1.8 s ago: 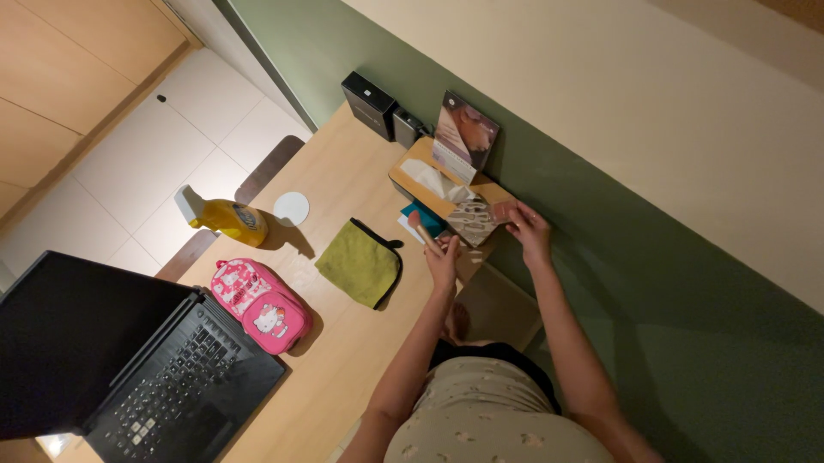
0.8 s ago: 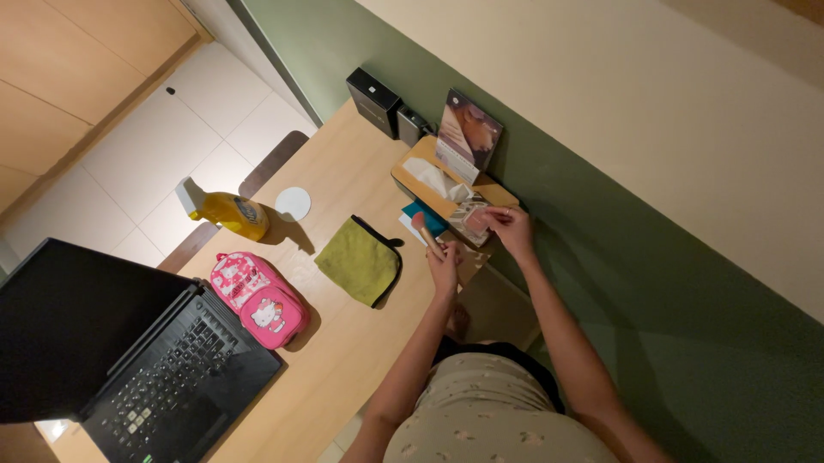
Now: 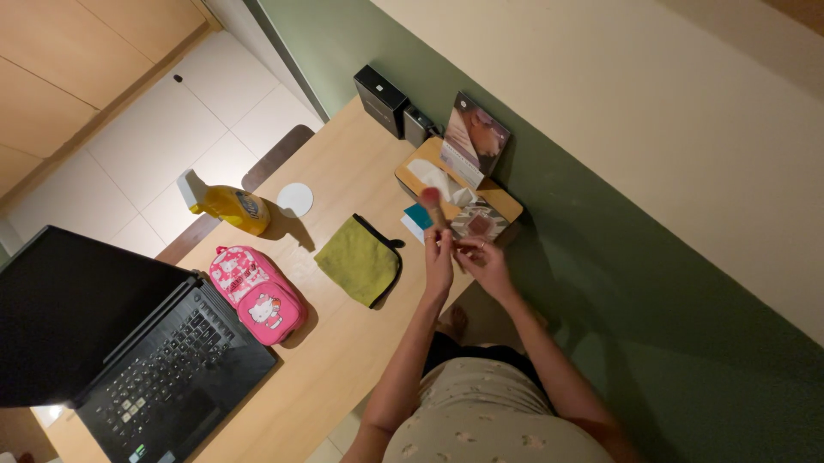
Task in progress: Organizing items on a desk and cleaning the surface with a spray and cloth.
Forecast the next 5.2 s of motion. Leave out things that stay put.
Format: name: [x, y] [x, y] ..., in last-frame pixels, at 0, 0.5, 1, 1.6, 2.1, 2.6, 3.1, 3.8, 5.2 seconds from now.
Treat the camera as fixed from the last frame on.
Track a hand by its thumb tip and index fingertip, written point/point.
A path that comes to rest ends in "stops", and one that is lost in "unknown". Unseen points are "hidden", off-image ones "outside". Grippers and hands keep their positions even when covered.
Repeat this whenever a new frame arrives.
pink-tipped makeup brush: [439, 216] [474, 200] [501, 171] [504, 166] [503, 151] stops
left hand: [446, 231]/[447, 231] [474, 217]/[468, 195] [469, 202]/[472, 192] [466, 198]/[470, 192] [438, 209]/[439, 205] [398, 256]/[388, 245] [398, 266]/[383, 248] [394, 272]/[377, 252] [356, 258]/[336, 243]
right hand: [458, 256]/[458, 242] [479, 221]/[482, 207] [495, 184]/[502, 180] [494, 182]/[505, 177] [508, 200]/[518, 191] [421, 249]/[420, 221] [417, 251]/[422, 222] [410, 247]/[415, 222] [317, 196]/[312, 179]

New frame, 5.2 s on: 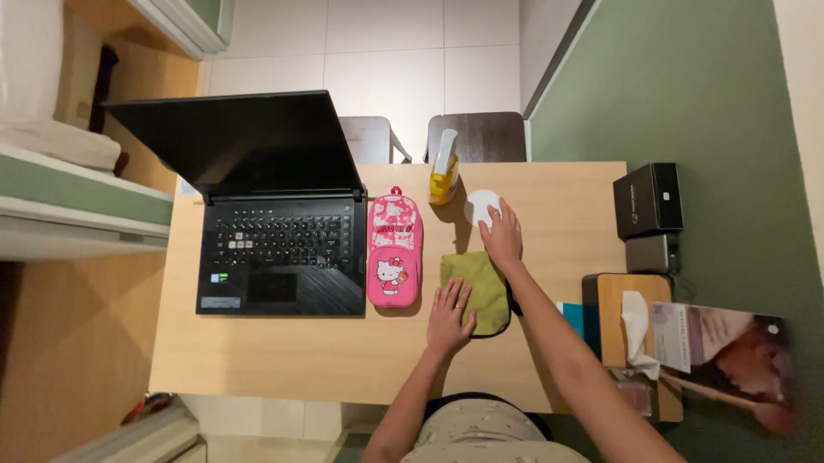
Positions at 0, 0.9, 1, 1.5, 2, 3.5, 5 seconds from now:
white round coaster: [483, 208] [500, 246] [490, 258] [499, 259] [564, 205] [587, 200] [587, 200]
pink Hello Kitty pencil case: [394, 251] [394, 251] [394, 251] [394, 251] [394, 251] [394, 251] [508, 205]
left hand: [473, 310]/[468, 283] [468, 292]/[467, 281] [472, 277]/[467, 266] [486, 254]/[483, 252] [542, 204]/[539, 199] [460, 231]/[452, 214] [492, 242]/[483, 223]
right hand: [480, 222]/[490, 205] [504, 250]/[505, 242] [494, 261]/[493, 254] [509, 258]/[508, 260] [569, 212]/[584, 204] [511, 238]/[514, 225] [514, 238]/[537, 210]

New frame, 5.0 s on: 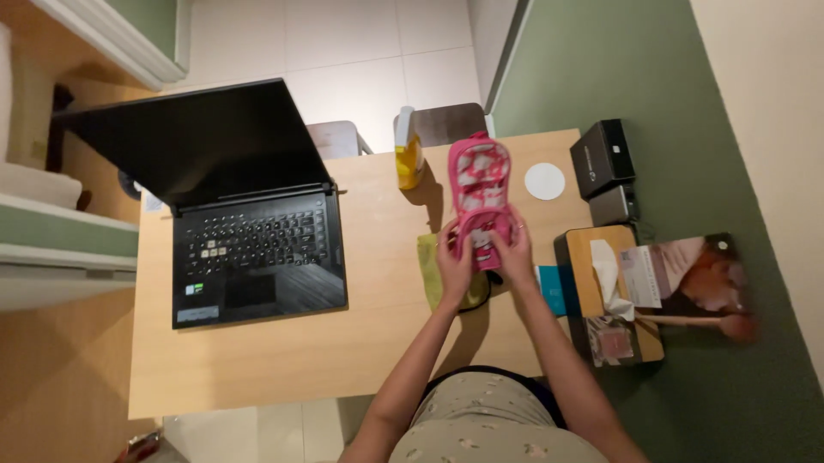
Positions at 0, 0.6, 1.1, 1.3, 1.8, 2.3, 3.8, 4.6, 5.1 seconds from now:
pink Hello Kitty pencil case: [480, 199] [549, 161] [558, 154] [568, 144] [550, 158] stops
yellow spray bottle: [408, 154] [408, 154] [408, 154] [408, 154] [420, 156] [435, 173] [531, 229] [472, 276] [476, 293]
green cleaning cloth: [448, 274] [448, 274] [448, 274] [448, 274] [448, 274] [448, 274] [448, 262] [380, 302] [380, 302]
left hand: [469, 236]/[458, 219] [540, 182]/[531, 168] [551, 177]/[539, 161] [530, 170]/[518, 157] [447, 160]/[410, 147] [436, 185]/[429, 168] [492, 277]/[468, 244] [402, 303]/[384, 282] [396, 302]/[382, 281]
right hand: [490, 231]/[509, 203] [563, 177]/[578, 156] [571, 168]/[586, 145] [555, 163]/[568, 143] [472, 171]/[473, 147] [470, 173]/[478, 135] [519, 221]/[536, 189] [430, 262]/[436, 250] [431, 276]/[439, 264]

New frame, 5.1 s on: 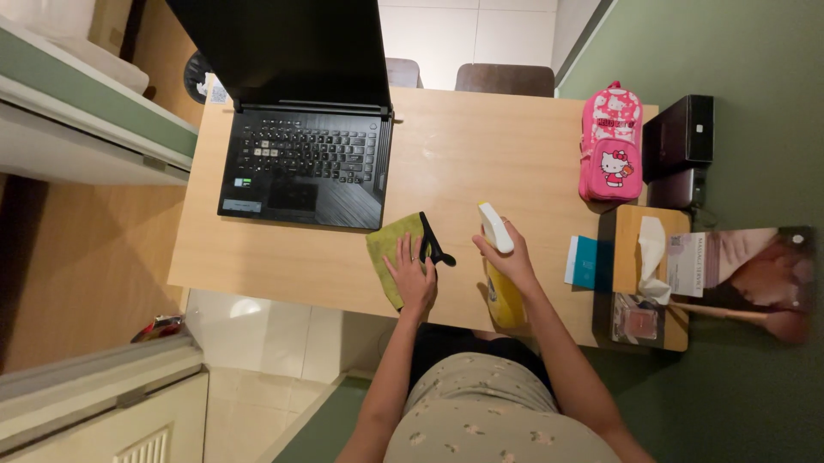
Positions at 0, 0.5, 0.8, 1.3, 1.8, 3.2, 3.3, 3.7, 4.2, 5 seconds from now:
yellow spray bottle: [502, 270] [501, 273] [496, 269] [498, 272] [506, 278] [578, 208] [583, 201] [594, 186] stops
green cleaning cloth: [403, 260] [405, 260] [405, 258] [407, 257] [406, 257] [449, 234] [452, 232] [469, 228] [469, 235] [454, 185]
left hand: [429, 259]/[418, 235] [427, 259]/[420, 239] [427, 261]/[419, 238] [428, 260]/[421, 238] [429, 260]/[421, 238] [477, 241]/[470, 220] [482, 240]/[475, 216] [505, 240]/[489, 213] [440, 227]/[441, 216] [425, 216]/[410, 196]
right hand: [474, 238]/[484, 228] [476, 241]/[481, 225] [471, 236]/[479, 220] [473, 235]/[479, 229] [481, 242]/[486, 230] [575, 186]/[601, 168] [579, 181]/[599, 176] [577, 175]/[641, 144] [475, 240]/[482, 220] [422, 178]/[437, 146]

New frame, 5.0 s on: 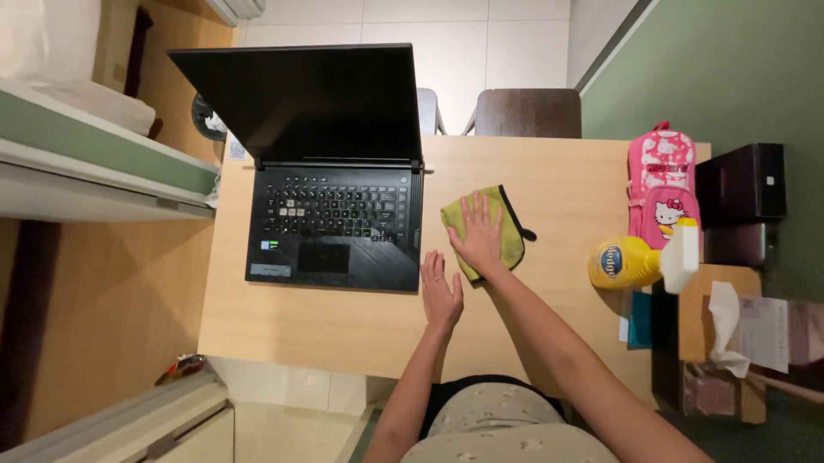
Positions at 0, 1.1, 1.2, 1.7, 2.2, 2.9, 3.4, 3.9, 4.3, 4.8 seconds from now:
green cleaning cloth: [484, 233] [499, 278] [494, 268] [476, 186] [471, 216] [494, 249] [469, 165] [470, 168] [484, 247] [553, 183]
right hand: [450, 229]/[465, 195] [464, 282]/[464, 246] [461, 274]/[462, 239] [444, 192]/[445, 158] [440, 226]/[438, 191] [460, 256]/[461, 222] [435, 167]/[441, 135] [438, 172]/[447, 140] [452, 254]/[453, 222] [517, 174]/[537, 145]

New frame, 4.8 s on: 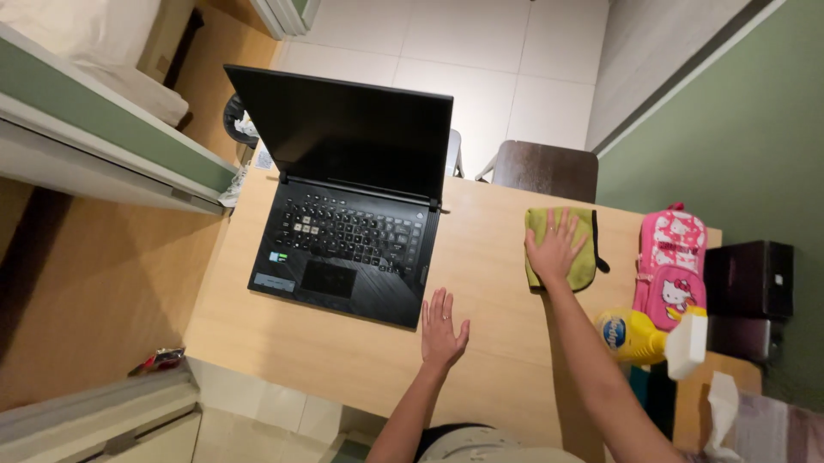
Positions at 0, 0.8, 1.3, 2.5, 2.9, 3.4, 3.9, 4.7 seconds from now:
green cleaning cloth: [561, 247] [484, 248] [501, 307] [476, 280] [506, 308] [530, 279] [538, 262] [538, 262]
black laptop: [358, 195] [358, 195] [358, 195] [358, 195] [358, 195] [358, 195] [358, 195] [341, 189]
left hand: [468, 321]/[450, 293] [470, 320]/[447, 289] [466, 319]/[451, 291] [472, 321]/[451, 289] [469, 325]/[455, 299] [451, 334]/[436, 316] [378, 344]/[366, 337] [262, 251]/[251, 244]
right hand: [529, 231]/[552, 207] [449, 252]/[451, 220] [463, 307]/[469, 274] [443, 291]/[439, 264] [472, 320]/[469, 290] [495, 281]/[500, 250] [472, 262]/[478, 237] [412, 245]/[443, 235]

